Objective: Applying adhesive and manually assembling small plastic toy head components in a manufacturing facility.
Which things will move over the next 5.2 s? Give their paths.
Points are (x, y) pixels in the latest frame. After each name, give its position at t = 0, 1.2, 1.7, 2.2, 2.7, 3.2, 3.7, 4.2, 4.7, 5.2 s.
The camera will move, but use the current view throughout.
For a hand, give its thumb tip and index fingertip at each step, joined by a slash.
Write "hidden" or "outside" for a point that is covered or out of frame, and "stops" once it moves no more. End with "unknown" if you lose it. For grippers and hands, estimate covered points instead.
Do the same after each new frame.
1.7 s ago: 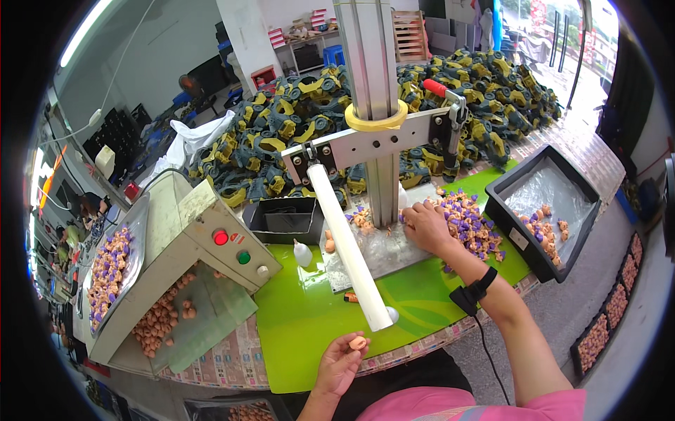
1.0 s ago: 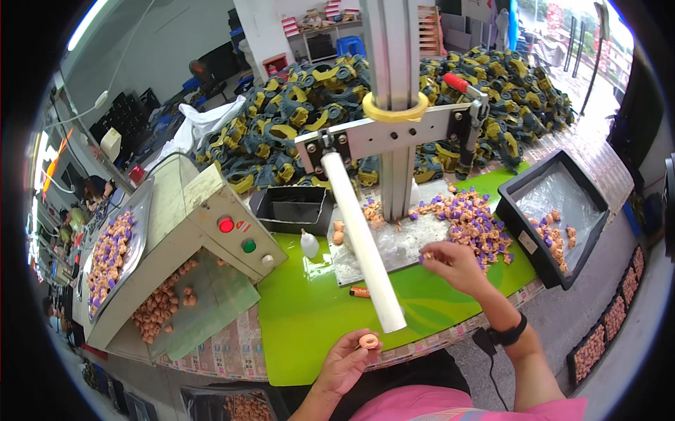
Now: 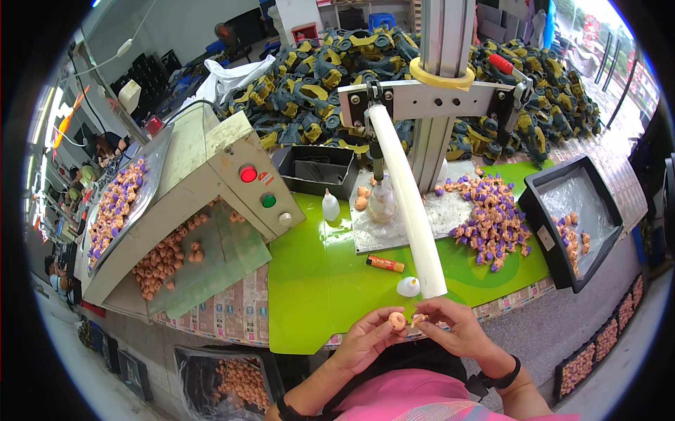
white press lever handle: (410, 198) (410, 198) (364, 16) (358, 56) (358, 56) (358, 56) (360, 57) (418, 184) (401, 197) (401, 197)
peach plastic toy head: (397, 320) (404, 321) (372, 292) (354, 266) (342, 251) (376, 209) (383, 207) hidden hidden hidden
purple and peach toy part: (419, 319) (412, 313) (370, 281) (348, 257) (335, 243) (369, 206) (377, 205) hidden hidden hidden
assembled purple and peach toy: hidden hidden (391, 205) (384, 208) (568, 227) hidden hidden hidden hidden hidden
left hand: (387, 324)/(399, 310) (392, 322)/(401, 314) (363, 294)/(369, 286) (349, 270)/(353, 259) (340, 253)/(341, 245) (376, 211)/(372, 205) (386, 211)/(378, 203) (371, 229)/(361, 207) (281, 312)/(276, 299) (273, 301)/(268, 292)
right hand: (420, 325)/(417, 310) (420, 311)/(412, 295) (368, 80)/(365, 35) (386, 226)/(375, 220) (563, 234)/(563, 229) (507, 238)/(507, 224) (346, 84)/(374, 37) (386, 265)/(382, 250) unknown

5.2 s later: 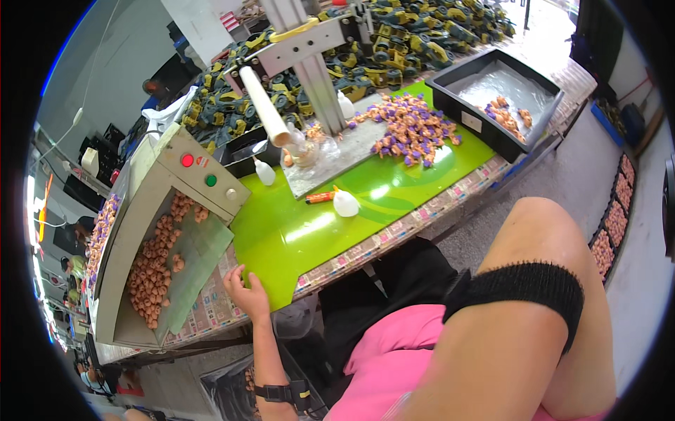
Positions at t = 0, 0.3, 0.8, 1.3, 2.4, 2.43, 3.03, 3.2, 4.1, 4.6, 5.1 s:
left hand: (249, 275)/(242, 269) (248, 272)/(241, 266) (245, 273)/(240, 270) (242, 275)/(237, 270) (238, 286)/(233, 280) (231, 291)/(226, 285) (192, 218)/(179, 214) (194, 197)/(182, 194) (194, 202)/(190, 201) unknown
right hand: outside outside outside (466, 377)/(438, 374) (431, 213)/(410, 210) (422, 215)/(404, 212) (422, 246)/(414, 242) (416, 242)/(410, 240) (410, 237)/(406, 234) (418, 220)/(416, 220) (410, 232)/(408, 231)

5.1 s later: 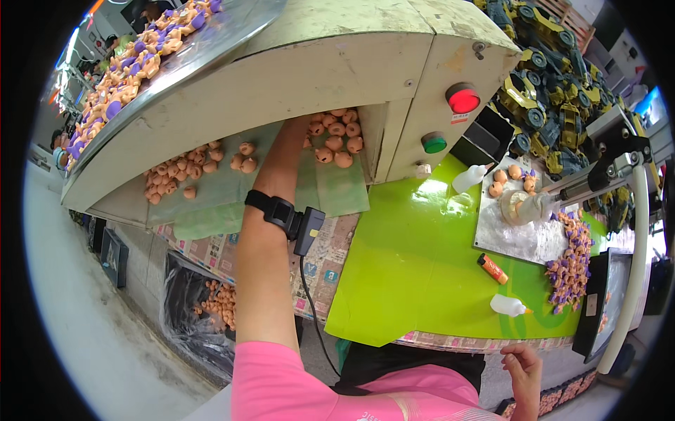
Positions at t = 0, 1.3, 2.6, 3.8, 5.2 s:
bunch of peach toy heads: hidden hidden (367, 224) (393, 223) (431, 235)
right hand: (507, 358)/(505, 353) (497, 362)/(495, 357) (349, 267)/(353, 254) (397, 270)/(390, 247) (431, 295)/(432, 277)

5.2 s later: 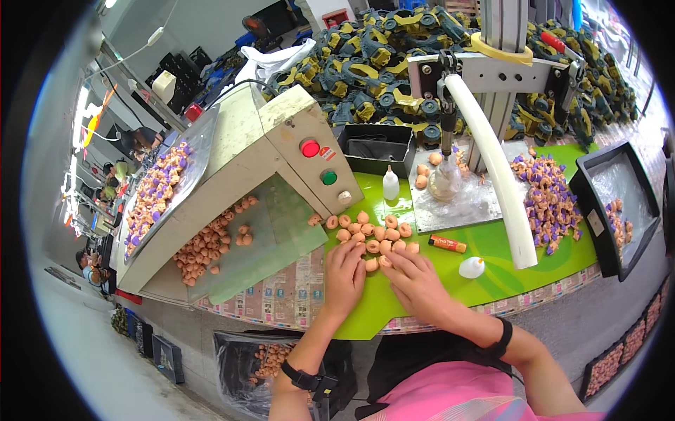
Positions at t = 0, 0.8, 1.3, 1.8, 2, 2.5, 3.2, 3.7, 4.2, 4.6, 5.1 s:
glue bottle with yellow nozzle: (471, 267) (471, 267) (489, 290) (508, 306) (505, 305) (501, 302) (503, 303) (503, 306) (504, 308) (509, 303) (476, 278)
peach plastic toy head: hidden (338, 266) (420, 302) (446, 294) (448, 292) (451, 294) (452, 295) (452, 295) (451, 296) (446, 294) (440, 297)
peach plastic toy head: hidden hidden (408, 326) (420, 320) (426, 317) (438, 311) (439, 312) hidden hidden hidden (437, 314)
left hand: (362, 261)/(357, 243) (341, 275)/(336, 262) (411, 303)/(416, 299) (438, 296)/(445, 283) (438, 296)/(444, 285) (441, 299)/(446, 288) (442, 301)/(446, 288) (443, 302)/(445, 288) (442, 302)/(444, 288) (440, 306)/(437, 288) (432, 303)/(434, 288)
right hand: (399, 284)/(388, 268) (466, 286)/(483, 253) (471, 301)/(478, 278) (490, 318)/(509, 293) (484, 319)/(502, 296) (484, 315)/(499, 296) (484, 315)/(502, 294) (485, 319)/(504, 297) (487, 320)/(505, 298) (489, 315)/(507, 297) (468, 282)/(477, 261)

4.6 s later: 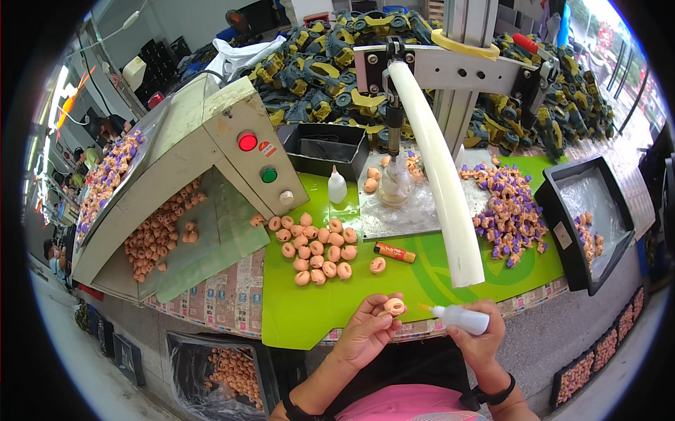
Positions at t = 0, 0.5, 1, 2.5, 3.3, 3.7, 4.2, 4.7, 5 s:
white press lever handle: (441, 169) (441, 169) (441, 169) (441, 169) (432, 161) outside (386, 14) stops
glue bottle with yellow nozzle: (464, 319) (427, 290) (426, 284) stops
peach plastic toy head: (393, 306) (386, 308) (402, 321) (423, 323) (397, 305) (380, 304) (356, 260) (352, 236) (382, 192)
purple and peach toy part: hidden hidden (470, 224) (438, 317) (405, 295) (382, 290) (361, 248) (348, 224) (376, 185)
peach plastic toy head: hidden (383, 327) (392, 341) hidden (379, 334) (365, 333) hidden hidden hidden
left hand: (387, 318)/(384, 299) (377, 315)/(380, 299) (388, 323)/(402, 310) (414, 331)/(423, 311) (385, 308)/(398, 302) (368, 307)/(380, 299) (350, 267)/(359, 261) (351, 240)/(357, 230) (389, 197)/(384, 195)
right hand: (442, 330)/(462, 311) (419, 294)/(429, 272) (478, 226)/(473, 213) (437, 325)/(436, 313) (424, 266)/(413, 244) (385, 14)/outside (397, 198)/(392, 186) (585, 217)/(586, 210) (580, 222)/(580, 213)

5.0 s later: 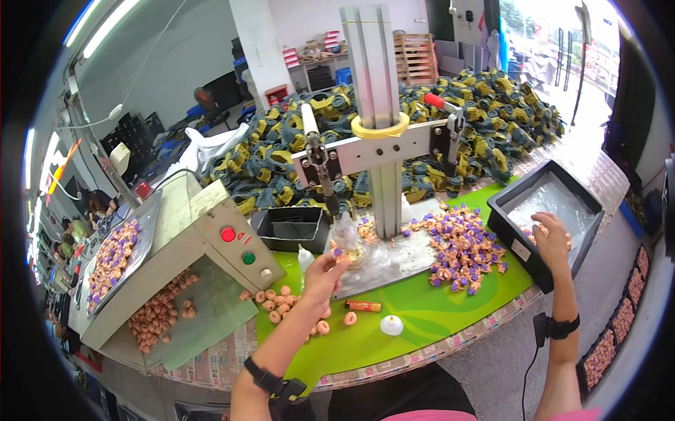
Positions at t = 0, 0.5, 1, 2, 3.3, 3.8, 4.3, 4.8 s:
white press lever handle: (309, 120) (309, 120) (291, 74) (362, 236) stops
glue bottle with yellow nozzle: (391, 325) (391, 325) (391, 325) (400, 323) (413, 346) (416, 350) (418, 350) (400, 327)
left hand: (349, 261)/(346, 260) (355, 256)/(350, 248) (355, 254)/(350, 250) (361, 355)/(362, 337) (365, 351)/(374, 338) (365, 352)/(373, 339) (365, 352)/(371, 339) (363, 357)/(360, 338)
right hand: (535, 230)/(534, 222) (386, 247)/(377, 231) (283, 119)/(315, 79) (395, 332)/(398, 311) (404, 357)/(413, 338) (408, 359)/(418, 342) (409, 359)/(420, 342) (397, 337)/(402, 320)

